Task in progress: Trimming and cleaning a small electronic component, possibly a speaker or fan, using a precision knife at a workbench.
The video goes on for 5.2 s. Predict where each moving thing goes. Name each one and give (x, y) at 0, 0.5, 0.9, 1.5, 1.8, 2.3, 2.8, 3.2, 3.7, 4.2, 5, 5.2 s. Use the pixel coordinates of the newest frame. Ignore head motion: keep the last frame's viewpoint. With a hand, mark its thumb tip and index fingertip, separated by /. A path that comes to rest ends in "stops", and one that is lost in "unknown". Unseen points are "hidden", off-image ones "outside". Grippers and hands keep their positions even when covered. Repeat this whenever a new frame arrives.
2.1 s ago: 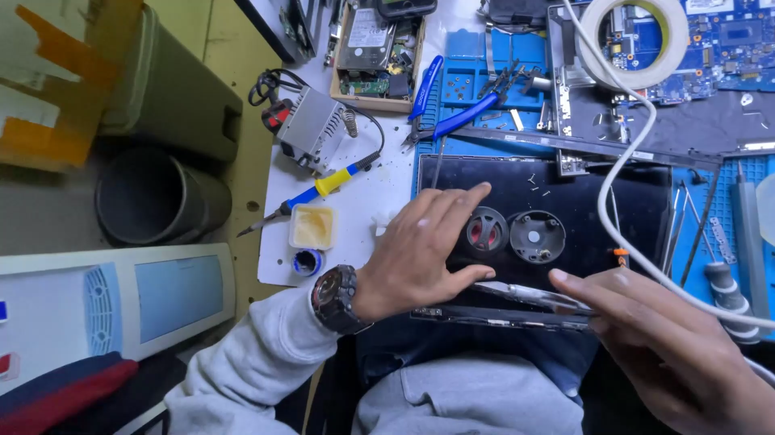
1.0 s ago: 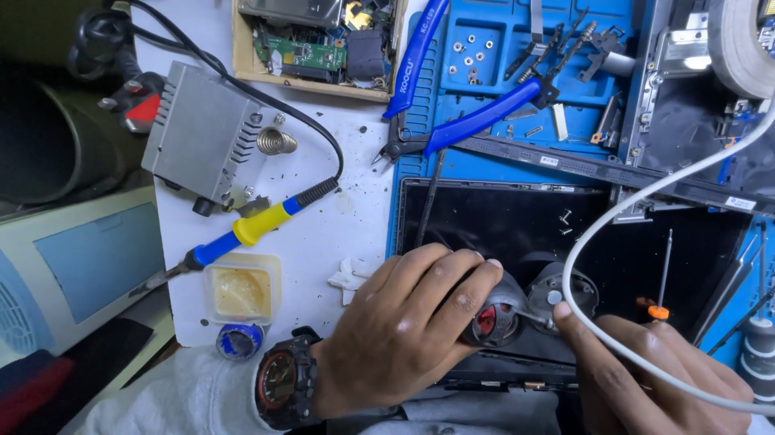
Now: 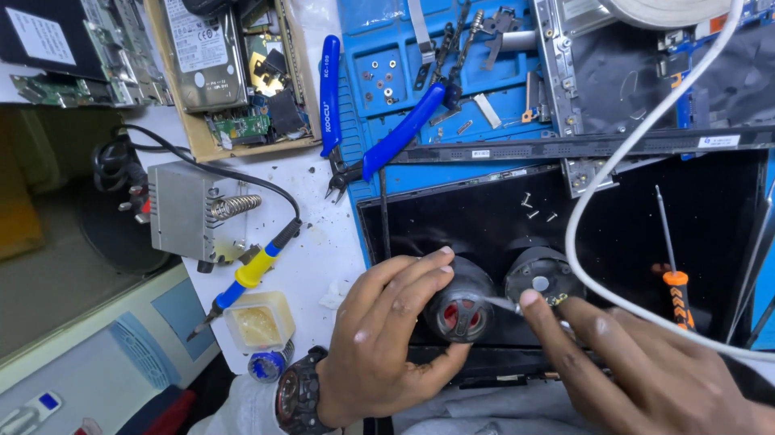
round black speaker with red centre: (461, 307) (461, 309) (462, 339) (463, 336) (465, 336) (464, 334) (464, 333) (464, 332) (464, 333) (466, 332) (466, 348) (464, 348)
silver precision knife: (557, 324) (562, 320) (514, 330) (490, 344) (496, 325) (553, 347) (546, 352) (550, 341) (552, 338) (551, 340) (555, 333) (559, 340)
left hand: (466, 324)/(447, 274) (478, 314)/(453, 282) (479, 377)/(458, 317) (477, 375)/(460, 320) (478, 373)/(460, 319) (477, 374)/(461, 315) (478, 373)/(459, 314) (480, 371)/(459, 311) (480, 371)/(458, 315) (483, 370)/(461, 313) (462, 335)/(462, 324) (468, 333)/(462, 327)
right hand: (569, 337)/(525, 301) (566, 337)/(521, 298) (541, 346)/(504, 312) (529, 355)/(500, 336) (534, 341)/(507, 319) (534, 351)/(506, 331) (554, 364)/(507, 339) (543, 347)/(507, 326) (540, 343)/(509, 321) (543, 350)/(508, 325) (543, 334)/(504, 316) (539, 340)/(507, 321)

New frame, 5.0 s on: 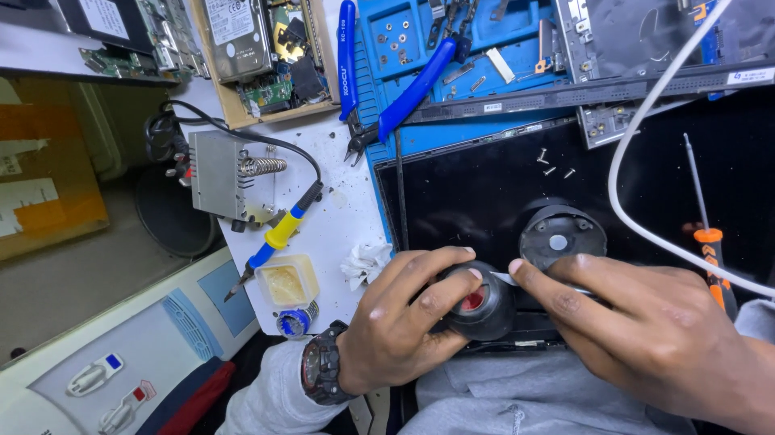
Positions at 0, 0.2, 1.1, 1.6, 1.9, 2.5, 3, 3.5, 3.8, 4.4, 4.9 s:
silver precision knife: (569, 288) (573, 294) (552, 318) (559, 310) (559, 301) (543, 323) (564, 301) (500, 288) (544, 324) stops
left hand: (475, 291)/(473, 275) (481, 288)/(473, 277) (512, 346)/(470, 278) (511, 348)/(465, 272) (514, 347)/(458, 272) (512, 350)/(449, 278) (511, 336)/(455, 282) (513, 344)/(441, 280) (513, 340)/(443, 287) (514, 343)/(449, 282) (517, 341)/(451, 283)
right hand: (557, 291)/(517, 271) (554, 296)/(519, 276) (562, 330)/(514, 302) (575, 324)/(517, 297) (553, 312)/(516, 287) (545, 346)/(511, 310) (548, 307)/(511, 283) (539, 308)/(510, 278) (527, 341)/(503, 306) (537, 346)/(505, 304) (559, 343)/(507, 309)

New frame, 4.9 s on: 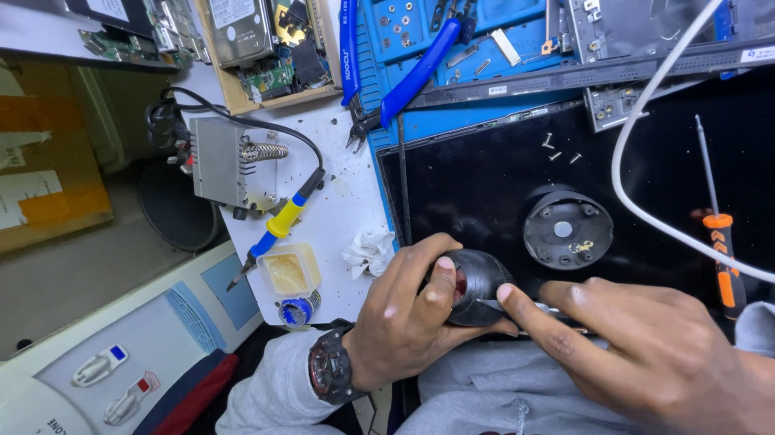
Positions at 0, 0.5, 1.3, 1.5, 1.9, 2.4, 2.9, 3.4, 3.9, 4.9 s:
silver precision knife: (545, 308) (555, 298) (558, 298) (573, 279) (545, 312) (543, 312) (545, 309) (544, 309) (540, 312) (535, 318)
left hand: (518, 328)/(451, 269) (518, 326)/(458, 261) (516, 328)/(456, 262) (518, 329)/(459, 264) (515, 317)/(458, 259) (519, 313)/(449, 260) (519, 315)/(445, 263) (521, 315)/(447, 262) (515, 309)/(450, 264) (508, 304)/(441, 260)
right hand: (561, 328)/(509, 295) (572, 318)/(515, 287) (555, 304)/(509, 279) (554, 295)/(514, 268) (551, 324)/(510, 294) (556, 325)/(507, 301) (550, 319)/(504, 295) (549, 318)/(506, 293) (539, 322)/(507, 296) (539, 329)/(500, 304)

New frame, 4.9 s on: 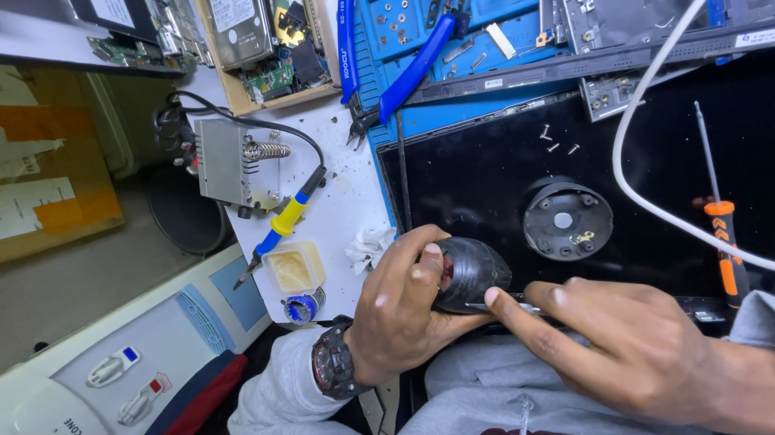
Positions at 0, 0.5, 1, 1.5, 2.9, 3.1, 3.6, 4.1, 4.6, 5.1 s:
silver precision knife: (533, 309) (494, 303) (501, 264) (562, 289) (503, 273) (565, 292) (561, 289) (507, 267) (506, 260) (506, 260)
left hand: (507, 297)/(439, 254) (512, 323)/(467, 229) (476, 285)/(474, 234) (490, 295)/(469, 229) (500, 294)/(460, 223) (501, 296)/(458, 222) (504, 299)/(459, 225) (508, 298)/(453, 221) (511, 299)/(450, 223) (514, 299)/(448, 222)
right hand: (537, 320)/(497, 296) (528, 321)/(509, 292) (542, 282)/(512, 255) (554, 314)/(518, 277) (547, 294)/(514, 261) (554, 304)/(516, 277) (555, 299)/(516, 273) (550, 287)/(519, 256) (550, 282)/(519, 250) (551, 279)/(519, 250)

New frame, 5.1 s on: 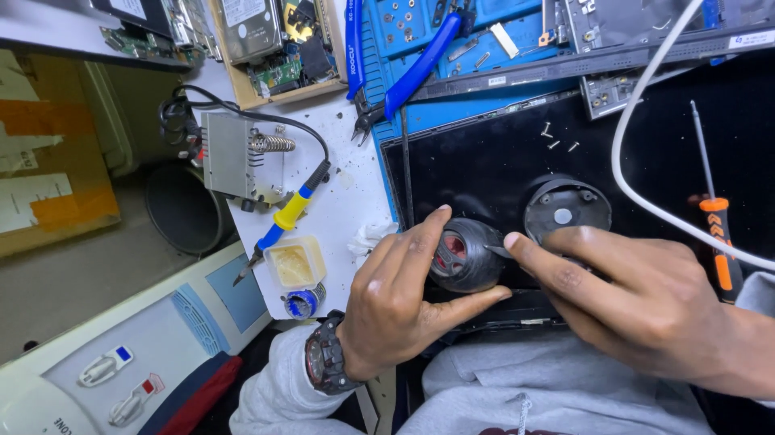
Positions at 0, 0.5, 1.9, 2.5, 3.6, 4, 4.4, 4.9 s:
round black speaker with red centre: (465, 255) (465, 256) (468, 257) (468, 256) (474, 255) (469, 256) (457, 276) (457, 276)
silver precision knife: (503, 251) (557, 276) (556, 279) (553, 271) (565, 275) (558, 259) (620, 321) (774, 374)
left hand: (510, 290)/(446, 214) (509, 293)/(443, 214) (509, 290)/(451, 215) (519, 303)/(448, 217) (513, 282)/(458, 219) (486, 261)/(452, 208) (506, 347)/(434, 240) (470, 374)/(415, 321)
right hand: (545, 270)/(515, 241) (545, 289)/(515, 261) (550, 285)/(510, 260) (539, 278)/(509, 250) (577, 283)/(522, 257) (574, 257)/(534, 232) (580, 304)/(556, 269) (712, 359)/(698, 310)

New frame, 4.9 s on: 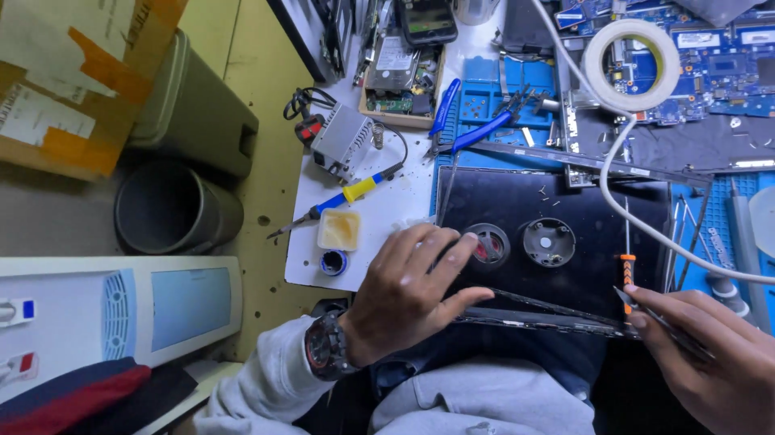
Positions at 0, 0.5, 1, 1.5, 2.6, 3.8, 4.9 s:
silver precision knife: (666, 324) outside (676, 368) (583, 313) (553, 316) (522, 313) (582, 229)
crumpled white tissue: (406, 226) (406, 226) (422, 231) (519, 279) (446, 222) (405, 215) (405, 215)
left hand: (494, 293)/(473, 239) (424, 253)/(428, 227) (416, 247)/(431, 221) (519, 294)/(532, 246) (441, 221)/(460, 202) (507, 283)/(483, 182) (496, 277)/(480, 188)
right hand: (634, 322)/(627, 285) outside (631, 362)/(625, 329) (573, 309)/(545, 303) (543, 319)/(531, 322) (533, 326)/(508, 332) (524, 235)/(517, 232)

